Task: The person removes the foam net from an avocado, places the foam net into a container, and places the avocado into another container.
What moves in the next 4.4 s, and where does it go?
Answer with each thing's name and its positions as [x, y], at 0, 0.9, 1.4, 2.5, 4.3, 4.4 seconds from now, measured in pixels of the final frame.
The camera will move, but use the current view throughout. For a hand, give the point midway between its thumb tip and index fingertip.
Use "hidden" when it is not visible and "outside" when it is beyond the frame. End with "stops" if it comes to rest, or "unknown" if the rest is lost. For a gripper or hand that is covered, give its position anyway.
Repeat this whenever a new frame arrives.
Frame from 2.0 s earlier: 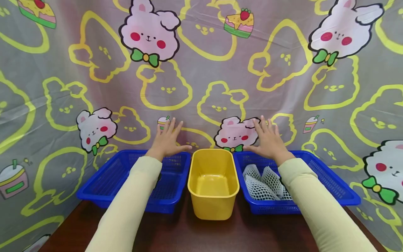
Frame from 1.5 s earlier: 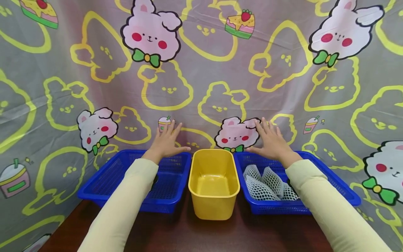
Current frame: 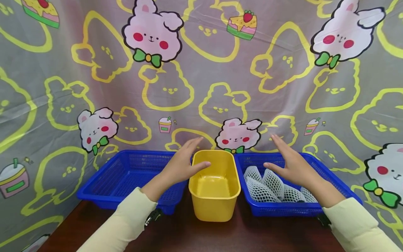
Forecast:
left hand: [207, 151] [242, 186] [254, 210] [255, 205] [254, 199] [254, 199]
right hand: [268, 150] [270, 166] [267, 172] [260, 190] [261, 196] [260, 195]

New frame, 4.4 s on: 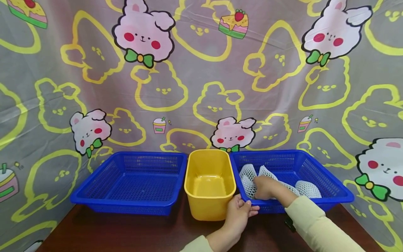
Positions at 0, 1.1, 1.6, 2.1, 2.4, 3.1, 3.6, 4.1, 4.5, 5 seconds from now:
white foam net sleeve: [250, 189] [257, 178] [258, 176] [257, 184] [254, 189] [243, 206] [233, 216] [220, 228] [213, 235] [211, 237]
dark green avocado: [251, 190] [260, 179] [260, 178] [260, 186] [257, 191] [246, 208] [237, 218] [223, 229] [216, 236] [214, 238]
left hand: [250, 197] [250, 198] [251, 203] [247, 215] [243, 220] [226, 225] [212, 224] [199, 225] [195, 231] [196, 236]
right hand: [256, 194] [263, 183] [262, 183] [258, 187] [255, 192] [243, 209] [235, 220] [224, 231] [216, 239] [215, 240]

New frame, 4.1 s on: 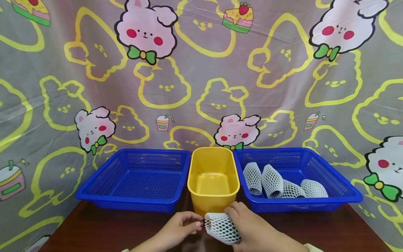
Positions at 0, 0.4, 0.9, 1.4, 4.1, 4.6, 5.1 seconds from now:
white foam net sleeve: [222, 228] [216, 234] [214, 236] [215, 236] [218, 232] stops
dark green avocado: [226, 229] [219, 235] [217, 237] [217, 236] [212, 232] [208, 229] [205, 230]
left hand: [202, 223] [198, 230] [199, 234] [201, 237] [211, 235] [207, 233] [204, 234]
right hand: [227, 230] [219, 238] [218, 239] [219, 236] [227, 236] [230, 231] [230, 232]

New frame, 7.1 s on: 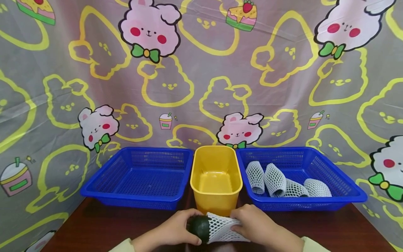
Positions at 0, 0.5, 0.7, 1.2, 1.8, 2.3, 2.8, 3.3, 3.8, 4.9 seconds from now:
white foam net sleeve: [224, 228] [231, 226] [232, 225] [232, 218] [224, 189] [211, 170] [210, 168] [210, 167] [207, 174] [207, 179]
dark green avocado: [201, 228] [198, 225] [197, 224] [194, 223] [194, 222] [193, 221] [194, 221] [193, 221] stops
left hand: [202, 231] [196, 228] [194, 228] [192, 227] [192, 226] [191, 225] [192, 225] [191, 225] stops
right hand: [232, 229] [238, 226] [239, 225] [240, 213] [232, 183] [222, 168] [216, 168] [214, 170] [211, 176] [210, 180]

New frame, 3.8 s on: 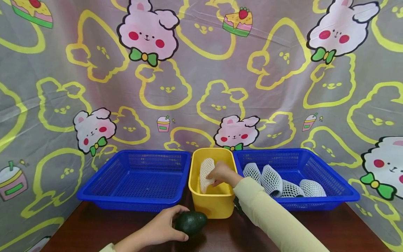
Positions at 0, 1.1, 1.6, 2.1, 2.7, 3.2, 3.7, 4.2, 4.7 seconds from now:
white foam net sleeve: [207, 174] [207, 180] [218, 185] stops
dark green avocado: [191, 223] [189, 222] [189, 222] [188, 220] [179, 211] [164, 192] [152, 181] [138, 177] [127, 178]
left hand: [189, 227] [188, 226] [187, 224] [185, 223] [177, 213] [162, 194] [150, 183] [136, 180] [124, 181]
right hand: [209, 178] [208, 181] [212, 178] [210, 174] [205, 167] [195, 178] [181, 196] [173, 212] [174, 204]

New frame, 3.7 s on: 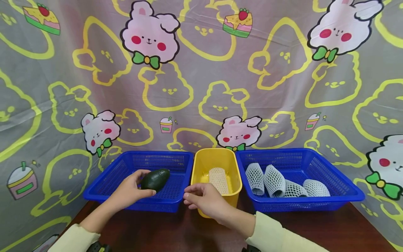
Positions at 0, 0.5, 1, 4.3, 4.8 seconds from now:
dark green avocado: [155, 181] [141, 176] [131, 177] hidden [126, 190]
left hand: [153, 183] [139, 180] [128, 180] unknown
right hand: [183, 195] [176, 211] [176, 203] stops

